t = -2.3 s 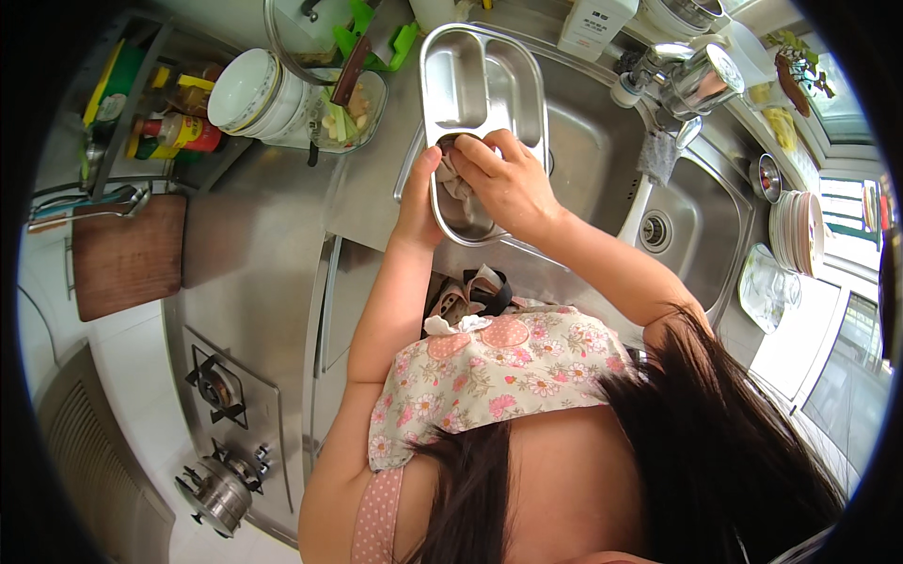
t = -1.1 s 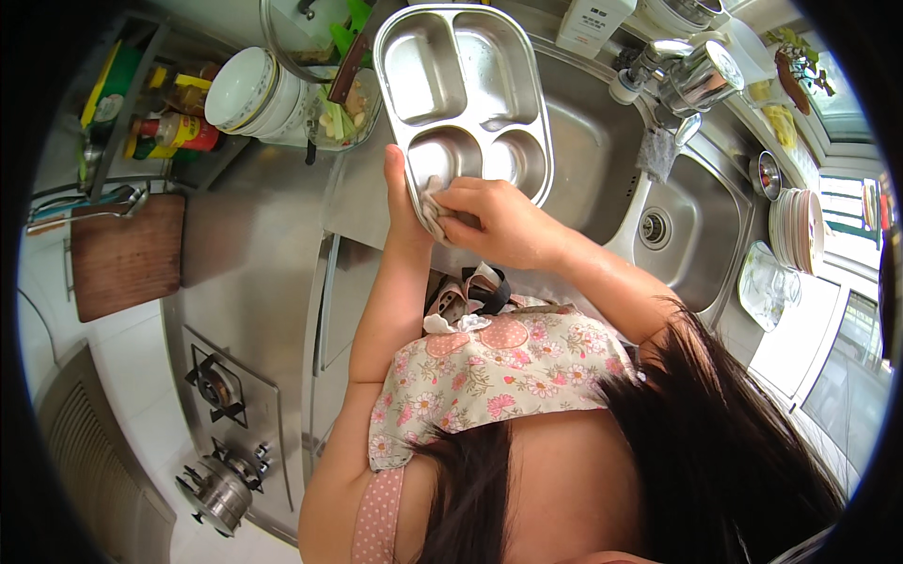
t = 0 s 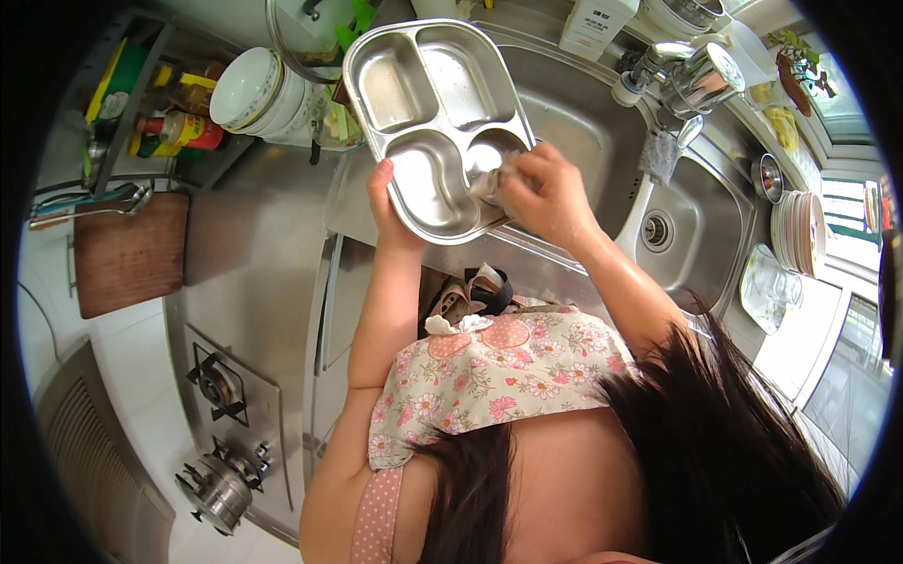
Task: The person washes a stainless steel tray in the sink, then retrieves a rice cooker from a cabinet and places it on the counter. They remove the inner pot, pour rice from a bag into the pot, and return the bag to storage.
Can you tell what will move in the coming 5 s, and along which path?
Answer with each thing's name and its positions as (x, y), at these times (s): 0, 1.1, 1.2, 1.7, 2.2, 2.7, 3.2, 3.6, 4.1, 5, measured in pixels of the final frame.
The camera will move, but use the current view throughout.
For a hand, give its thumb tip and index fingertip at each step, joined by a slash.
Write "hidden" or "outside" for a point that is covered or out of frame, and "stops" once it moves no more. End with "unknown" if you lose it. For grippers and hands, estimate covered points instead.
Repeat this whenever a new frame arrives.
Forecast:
stainless steel compartment tray: (449, 130) (450, 123) (451, 127) (458, 140) (477, 164) (489, 168) (482, 162) (494, 164) (491, 169) (466, 176)
beige dishcloth: (488, 185) (483, 167) (484, 177) (560, 104) (548, 56) (509, 23) (418, 132) (471, 77) (464, 129) (482, 146)
left hand: (380, 164)/(426, 139) (390, 165)/(428, 136) (403, 170)/(426, 134) (386, 193)/(433, 155) (403, 208)/(453, 177) (423, 207)/(465, 176) (417, 199)/(454, 158) (460, 212)/(477, 155) (453, 215)/(461, 154) (389, 213)/(441, 176)
right hand: (505, 186)/(502, 175) (503, 180)/(497, 166) (493, 186)/(497, 182) (545, 119)/(544, 120) (528, 71)/(543, 77) (502, 57)/(505, 39) (440, 160)/(427, 144) (481, 97)/(479, 78) (457, 155)/(473, 152) (498, 165)/(492, 146)

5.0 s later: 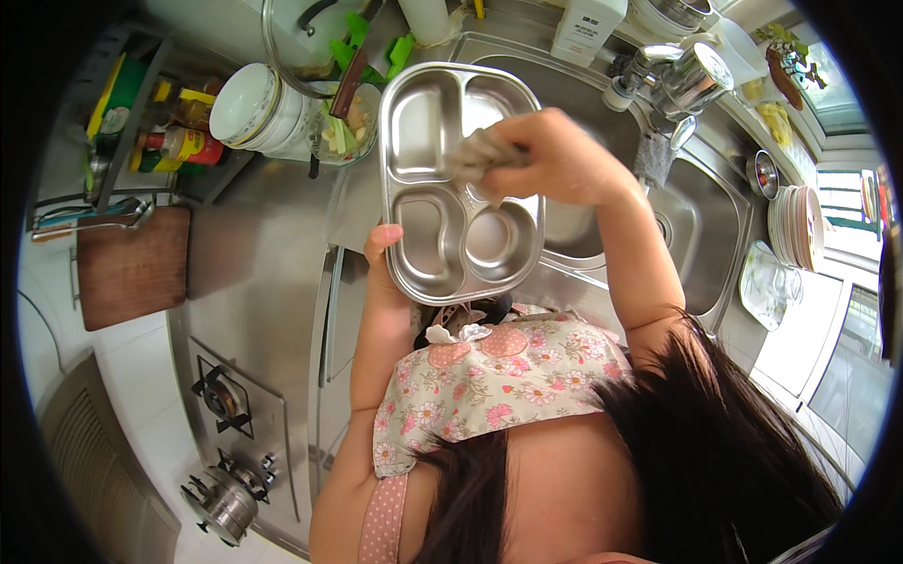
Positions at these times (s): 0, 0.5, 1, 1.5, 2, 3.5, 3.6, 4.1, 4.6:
stainless steel compartment tray: (463, 186) (477, 181) (454, 177) (459, 178) (452, 185) (489, 156) (489, 159) (631, 243) (736, 348)
beige dishcloth: (477, 157) (495, 94) (464, 147) (491, 133) (528, 173) (479, 216) (539, 189) (579, 329) (673, 367)
left hand: (388, 224)/(438, 187) (407, 228)/(453, 192) (378, 220)/(429, 178) (402, 229)/(435, 180) (378, 229)/(428, 186) (375, 194)/(434, 170) (368, 191)/(425, 163) (494, 163)/(549, 183) (575, 202)/(585, 205)
right hand: (494, 174)/(488, 156) (497, 124)/(491, 110) (490, 166)/(476, 155) (496, 157)/(493, 150) (534, 140)/(511, 143) (490, 248)/(496, 230) (538, 224)/(540, 207) (587, 287)/(578, 286) (701, 363)/(690, 365)

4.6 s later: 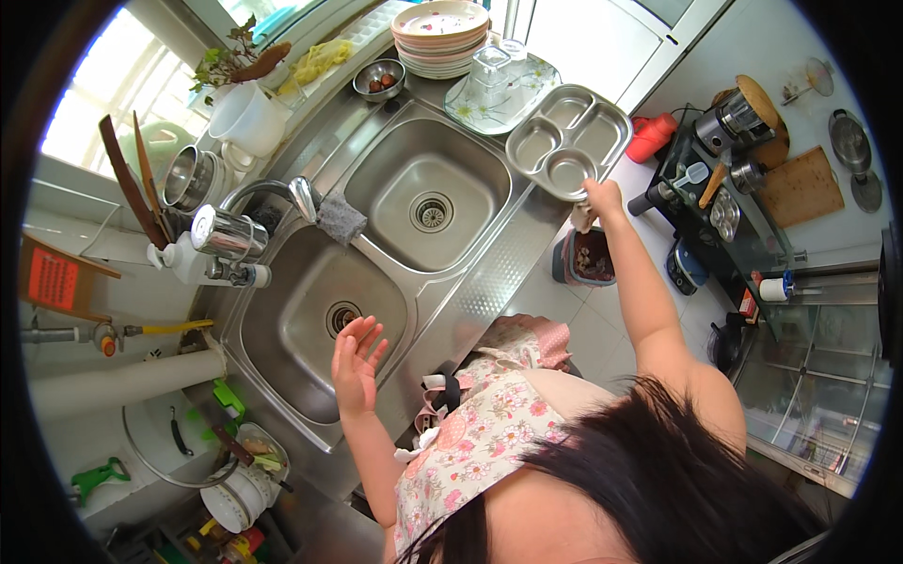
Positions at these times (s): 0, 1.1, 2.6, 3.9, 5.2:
beige dishcloth: (581, 216) (493, 236) hidden hidden hidden
steel cabinet door with wooden lining: hidden hidden (577, 506) (577, 506) (595, 519)
left hand: (349, 338)/(360, 320) (340, 406)/(344, 393) (414, 468)/(404, 470) (678, 486)/(674, 487) outside
right hand: (584, 182)/(587, 193) (485, 238)/(496, 240) (377, 332)/(360, 320) (597, 514)/(589, 515) outside

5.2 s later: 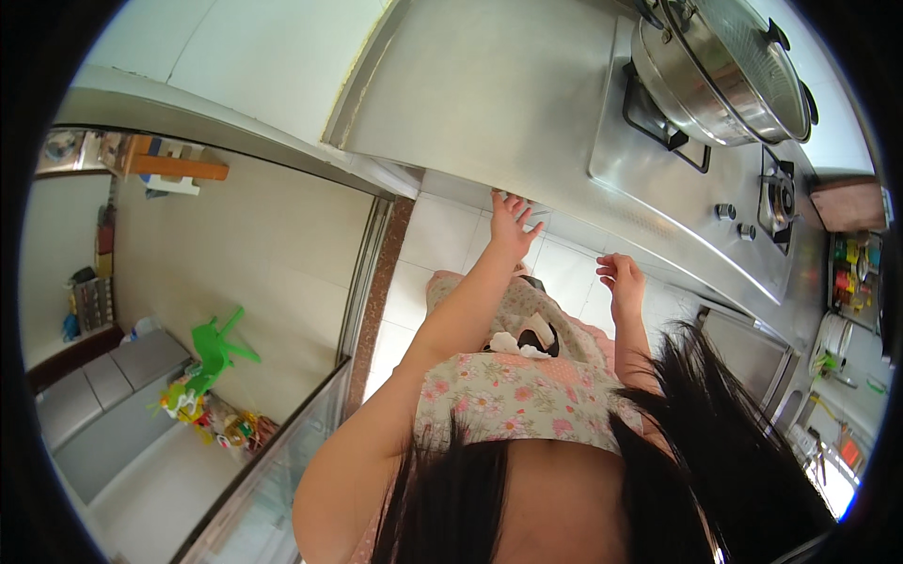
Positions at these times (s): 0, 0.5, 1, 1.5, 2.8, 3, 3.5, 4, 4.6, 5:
steel cabinet door with wooden lining: (473, 195) (438, 220) (379, 236) (375, 224) stops
silver and black rice cooker: hidden (445, 177) (445, 177) (445, 177) (466, 150) (472, 156) (470, 187) (472, 179) (466, 190) (478, 181)
black power cord: hidden hidden (492, 193) (492, 193) hidden hidden (503, 213) hidden hidden hidden
left hand: (491, 190)/(519, 192) (464, 258)/(467, 269) (340, 299)/(330, 298) (434, 208)/(418, 192) (431, 144)/(419, 142) (441, 154)/(425, 151) (441, 213)/(430, 209) (439, 185)/(428, 179) (422, 196)/(423, 193) (437, 190)/(428, 184)
right hand: (617, 256)/(605, 259) (573, 291)/(563, 293) (502, 269)/(500, 275) (501, 210)/(520, 208) (493, 161)/(508, 150) (500, 168)/(513, 156) (508, 207)/(512, 197) (519, 168)/(529, 165) (519, 183)/(514, 182) (525, 161)/(533, 163)

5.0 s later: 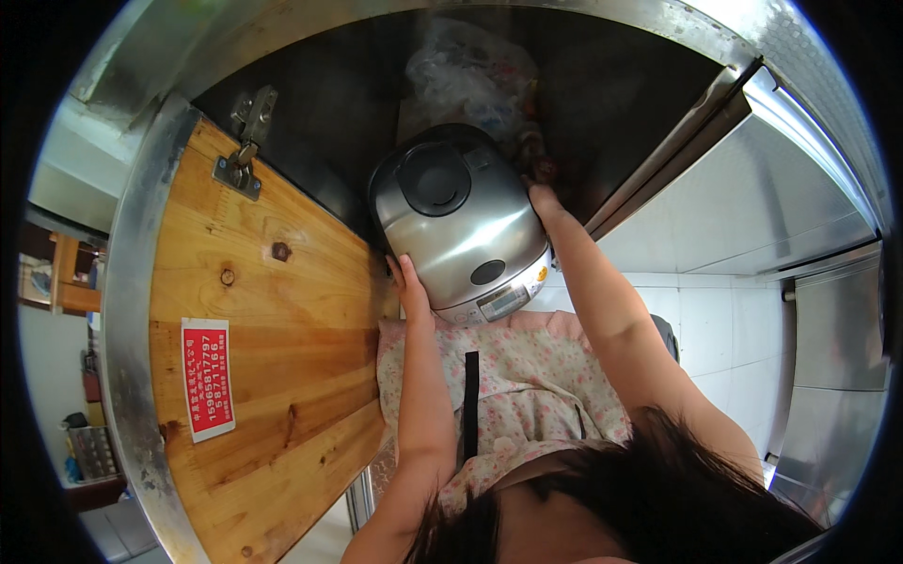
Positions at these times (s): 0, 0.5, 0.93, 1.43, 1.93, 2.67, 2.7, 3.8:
silver and black rice cooker: (460, 223) (450, 238) (436, 313) hidden hidden hidden hidden hidden
black power cord: hidden hidden (504, 208) (745, 485) hidden hidden hidden outside
left hand: (401, 259)/(387, 259) (412, 278)/(374, 267) (408, 377)/(365, 361) unknown
right hand: (513, 177)/(522, 180) (519, 194)/(503, 201) (517, 236)/(502, 247) (704, 514)/(630, 462) unknown

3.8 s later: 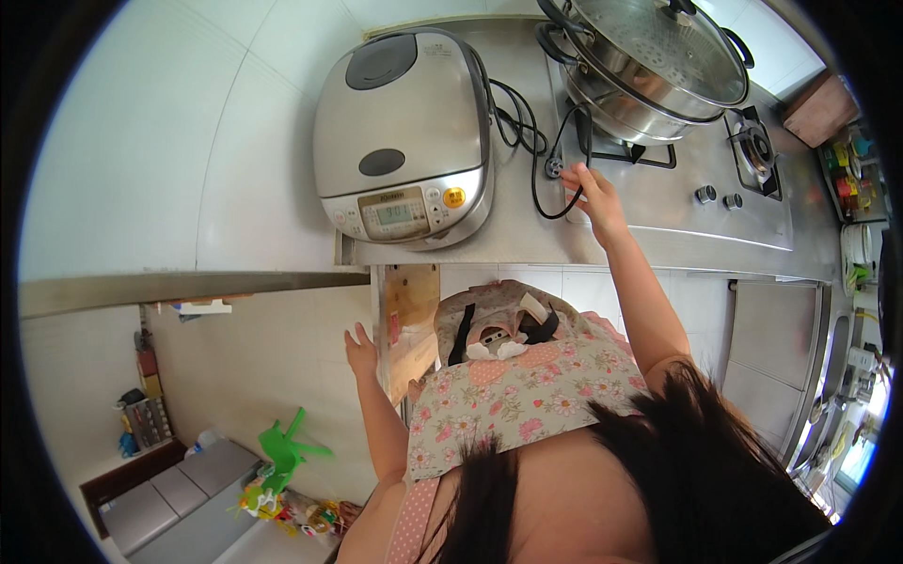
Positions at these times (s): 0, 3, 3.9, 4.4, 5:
silver and black rice cooker: (404, 138) (404, 138) (365, 145) (288, 151) (288, 151)
black inner pot: hidden hidden (365, 117) (394, 120) (393, 109)
black power cord: (543, 158) (418, 172) stops
right hand: (581, 165)/(570, 171) (416, 180)/(406, 153) outside (470, 100)/(496, 83) (490, 94)/(500, 89)

